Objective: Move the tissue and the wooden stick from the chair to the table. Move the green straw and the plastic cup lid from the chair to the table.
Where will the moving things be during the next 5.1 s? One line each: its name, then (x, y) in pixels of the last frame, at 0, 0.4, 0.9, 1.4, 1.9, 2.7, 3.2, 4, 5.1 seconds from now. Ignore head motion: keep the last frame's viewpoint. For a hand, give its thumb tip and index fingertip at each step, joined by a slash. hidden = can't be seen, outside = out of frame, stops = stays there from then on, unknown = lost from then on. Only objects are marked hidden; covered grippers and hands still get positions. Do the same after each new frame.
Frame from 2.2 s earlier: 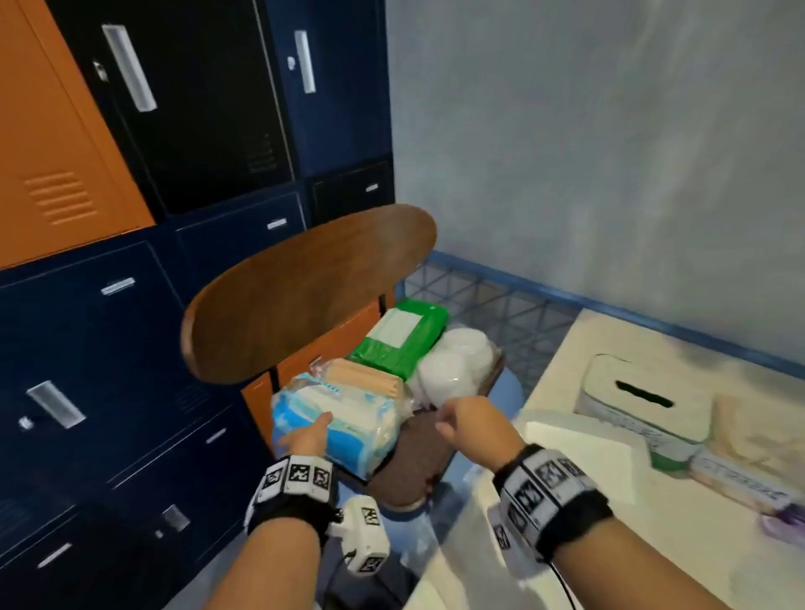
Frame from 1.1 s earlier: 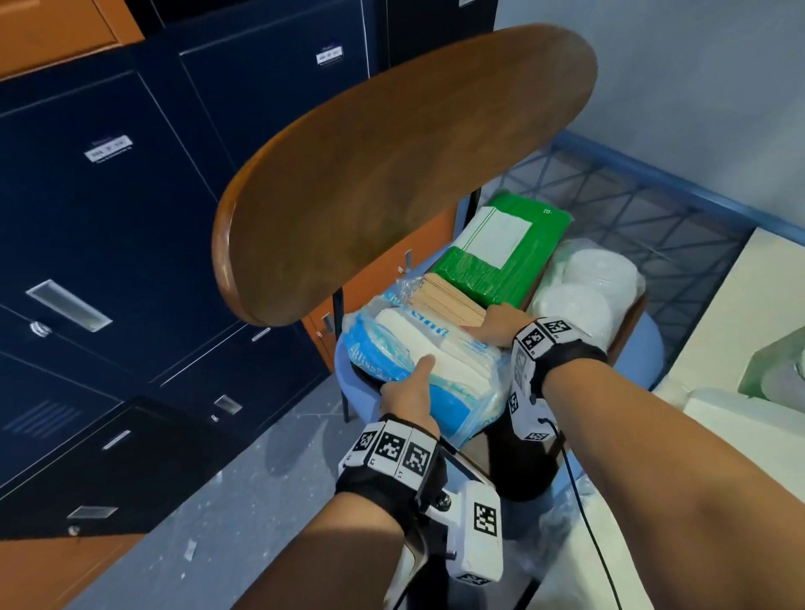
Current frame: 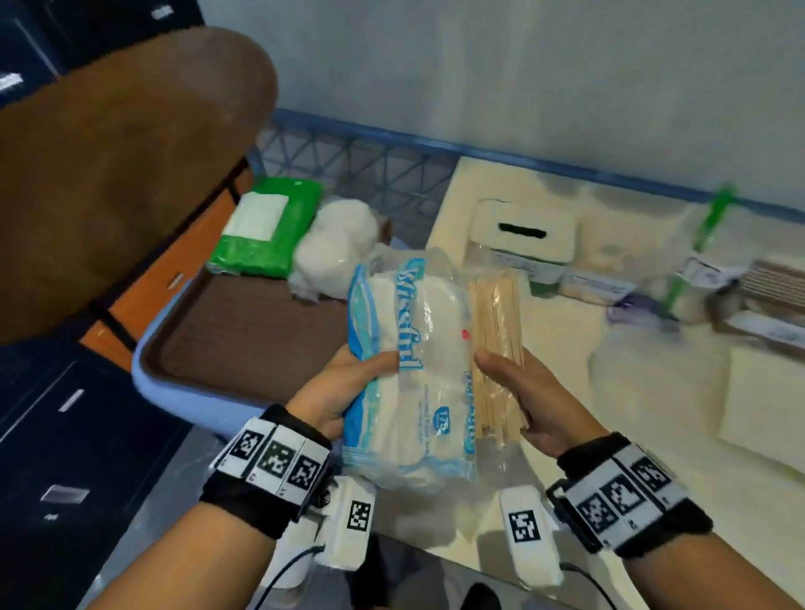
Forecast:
blue and white tissue pack: (411, 367) (516, 464) (525, 473) (508, 433) stops
clear zip bag of wooden stirrers: (498, 352) (602, 488) (584, 476) (626, 512) stops
pack of green straws: (265, 225) (265, 225) (265, 225) (265, 225) (265, 225) (281, 234) (272, 209) (643, 369) (644, 477)
bag of white plastic cup lids: (335, 247) (335, 247) (335, 247) (335, 247) (335, 247) (332, 251) (339, 238) outside (764, 508)
left hand: (408, 365)/(413, 344) (523, 456)/(502, 424) (526, 462)/(508, 445) (464, 391)/(429, 361) (282, 209)/(244, 207) (273, 241)/(256, 251) (269, 224)/(264, 218) (692, 424)/(642, 374) (682, 502)/(625, 468)
right hand: (469, 353)/(465, 334) (578, 481)/(580, 441) (557, 451)/(570, 446) (558, 413)/(599, 365) (343, 197)/(394, 196) (312, 238)/(372, 246) (319, 220)/(360, 206) outside (782, 504)/outside

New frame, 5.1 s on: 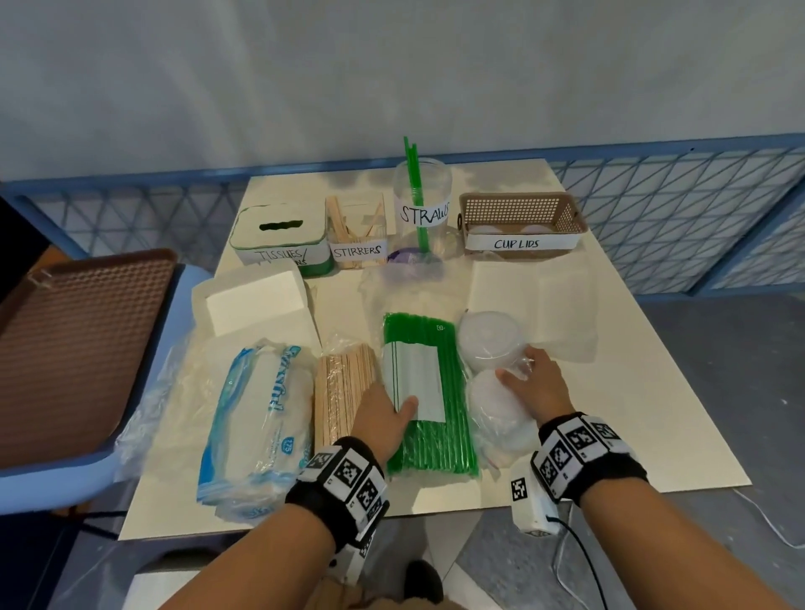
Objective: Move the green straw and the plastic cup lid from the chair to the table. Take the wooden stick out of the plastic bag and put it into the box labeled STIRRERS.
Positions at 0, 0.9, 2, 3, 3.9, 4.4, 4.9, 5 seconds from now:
clear zip bag of wooden stirrers: (342, 396) (338, 405) (343, 317) (334, 293) (340, 306) (339, 302) (339, 324) (338, 327)
pack of green straws: (425, 392) (467, 434) stops
bag of white plastic cup lids: (496, 377) (519, 346) stops
left hand: (414, 396)/(385, 389) (335, 384)/(330, 377) (334, 299)/(325, 300) (332, 266)/(336, 269) (338, 269)/(338, 272) (289, 292)/(291, 273) (299, 288)/(313, 280) (306, 285)/(322, 279)
right hand: (496, 369)/(522, 349) (349, 378)/(370, 377) (341, 286)/(335, 298) (332, 259)/(338, 258) (338, 262)/(332, 262) (395, 250)/(393, 236) (335, 303)/(352, 290) (338, 299)/(352, 288)

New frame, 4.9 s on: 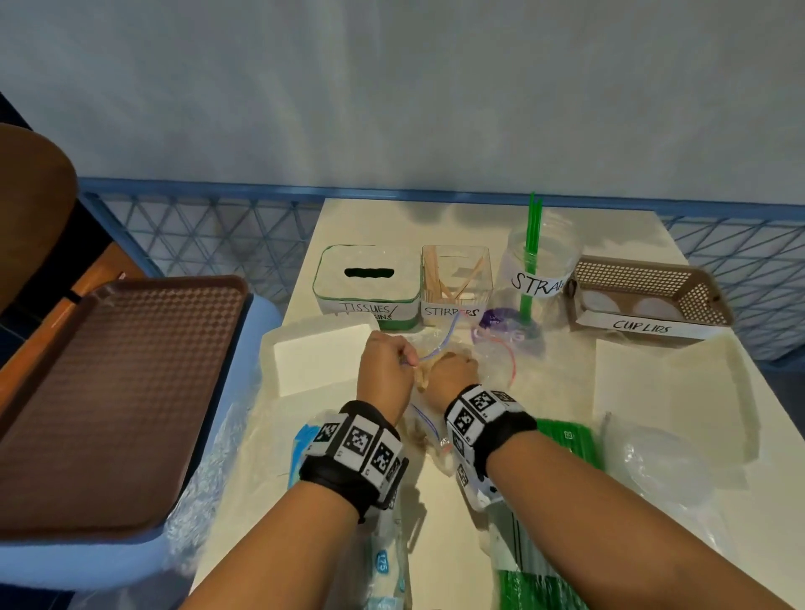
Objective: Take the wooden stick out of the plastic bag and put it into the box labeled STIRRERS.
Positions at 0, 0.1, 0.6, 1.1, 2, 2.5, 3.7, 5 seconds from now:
clear zip bag of wooden stirrers: (434, 409) (430, 410) (433, 402) (441, 413) (433, 384) (434, 393) stops
bundle of wooden stirrers: hidden hidden (433, 359) (433, 341) (514, 283) (485, 222) (455, 255) (442, 278)
left hand: (398, 367)/(420, 365) (405, 364)/(424, 357) (409, 356)/(425, 330) (397, 345)/(414, 308) (378, 344)/(407, 316) (436, 263)/(472, 295) (443, 262)/(435, 244) (439, 273)/(435, 236)
right hand: (428, 379)/(445, 361) (431, 374)/(444, 357) (422, 380)/(423, 369) (420, 366)/(417, 358) (501, 261)/(504, 264) (452, 215)/(458, 206) (435, 251)/(436, 246) (442, 281)/(456, 261)

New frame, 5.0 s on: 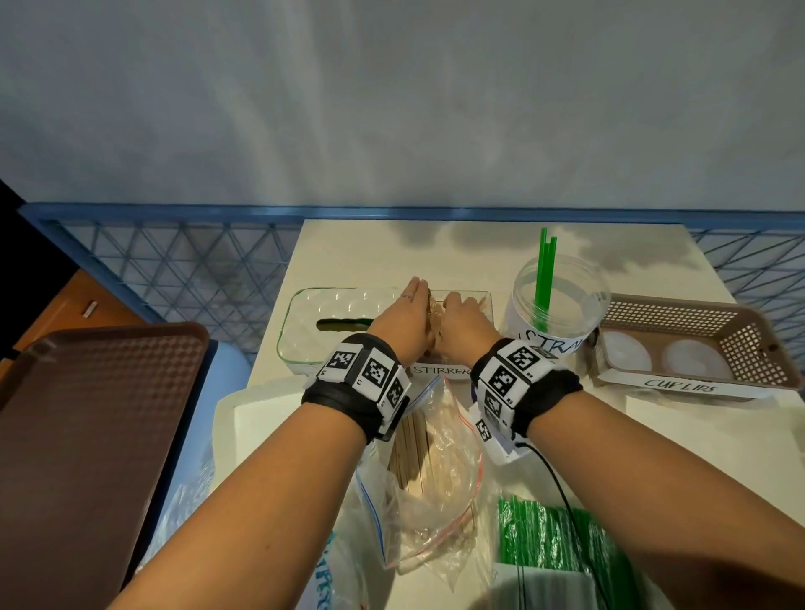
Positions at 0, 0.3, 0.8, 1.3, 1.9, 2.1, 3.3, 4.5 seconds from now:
bundle of wooden stirrers: hidden hidden hidden hidden hidden hidden (418, 412) (480, 370)
left hand: (430, 326)/(424, 278) (426, 322)/(427, 279) (422, 324)/(426, 279) (414, 314)/(405, 285) (375, 451)/(388, 414) (376, 450)/(390, 411) (358, 414)/(384, 365) (432, 391)/(481, 441)
right hand: (435, 332)/(452, 305) (432, 344)/(442, 330) (441, 331)/(451, 304) (449, 315)/(449, 298) (405, 464)/(434, 425) (407, 469)/(447, 420) (408, 447)/(408, 412) (418, 363)/(436, 366)

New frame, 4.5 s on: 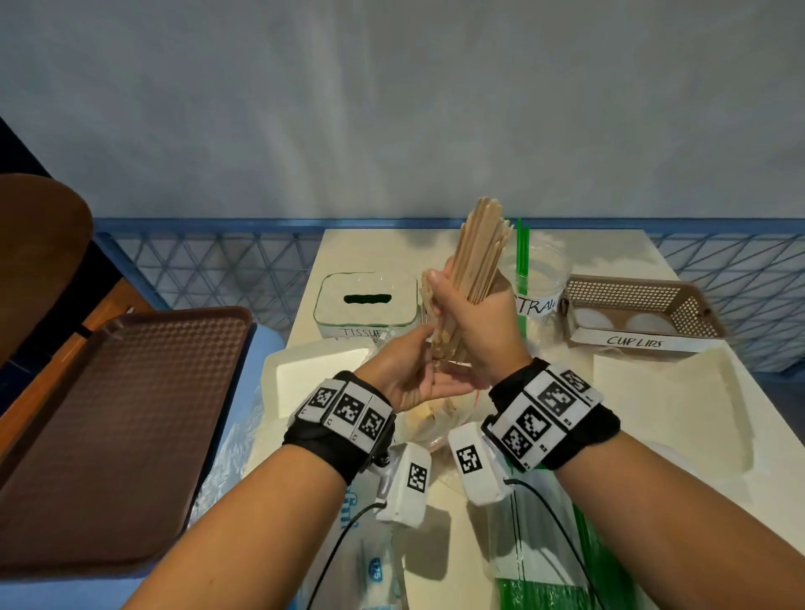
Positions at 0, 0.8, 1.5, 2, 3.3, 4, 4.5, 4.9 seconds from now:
clear zip bag of wooden stirrers: (436, 421) (436, 421) (436, 421) (436, 421) (436, 421) (422, 422) (420, 411) (427, 409)
bundle of wooden stirrers: (470, 277) (496, 231) (461, 276) (459, 278) (459, 291) stops
left hand: (439, 317)/(475, 352) (436, 245)/(457, 261) (469, 255)/(462, 242) (462, 268)/(454, 248) (438, 288)/(449, 257) (403, 366)/(370, 335) (386, 348)/(382, 361) (395, 347)/(383, 344)
right hand: (431, 277)/(443, 274) (461, 225)/(467, 222) (460, 286)/(452, 277) (456, 293)/(454, 295) (453, 297)/(459, 298) (405, 365)/(398, 370) (402, 394)/(425, 377) (413, 386)/(422, 385)

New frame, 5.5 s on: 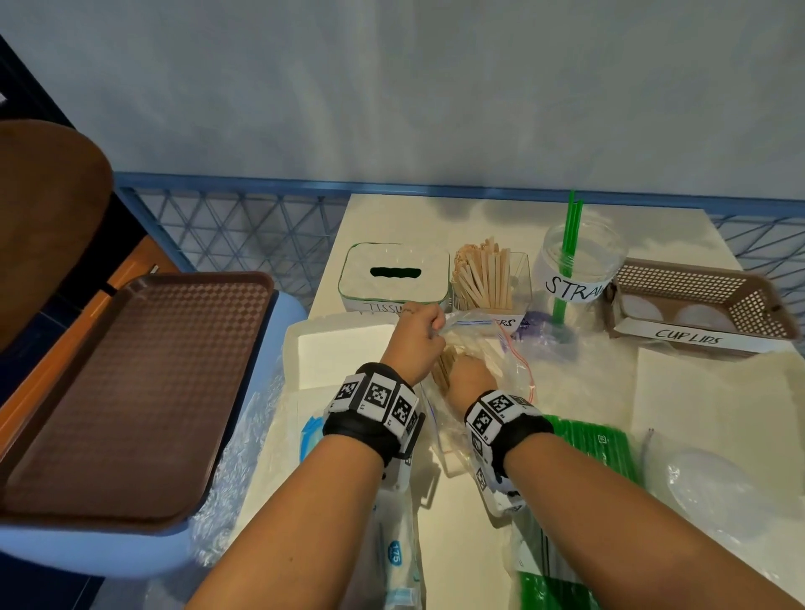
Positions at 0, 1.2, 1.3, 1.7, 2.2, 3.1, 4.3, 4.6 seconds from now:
bundle of wooden stirrers: (445, 365) (454, 346) (451, 351) (486, 325) (543, 268) (553, 221) (515, 260) (513, 262)
left hand: (430, 343)/(437, 331) (409, 329)/(439, 305) (408, 330)/(436, 307) (391, 335)/(418, 307) (406, 335)/(424, 317) (502, 239)/(520, 278) (518, 253)/(513, 236) (509, 255)/(513, 238)
right hand: (449, 375)/(450, 375) (439, 361)/(436, 368) (432, 372)/(432, 373) (465, 312)/(454, 328) (536, 241)/(529, 243) (523, 207)/(518, 213) (510, 260)/(507, 244) (510, 261)/(512, 236)

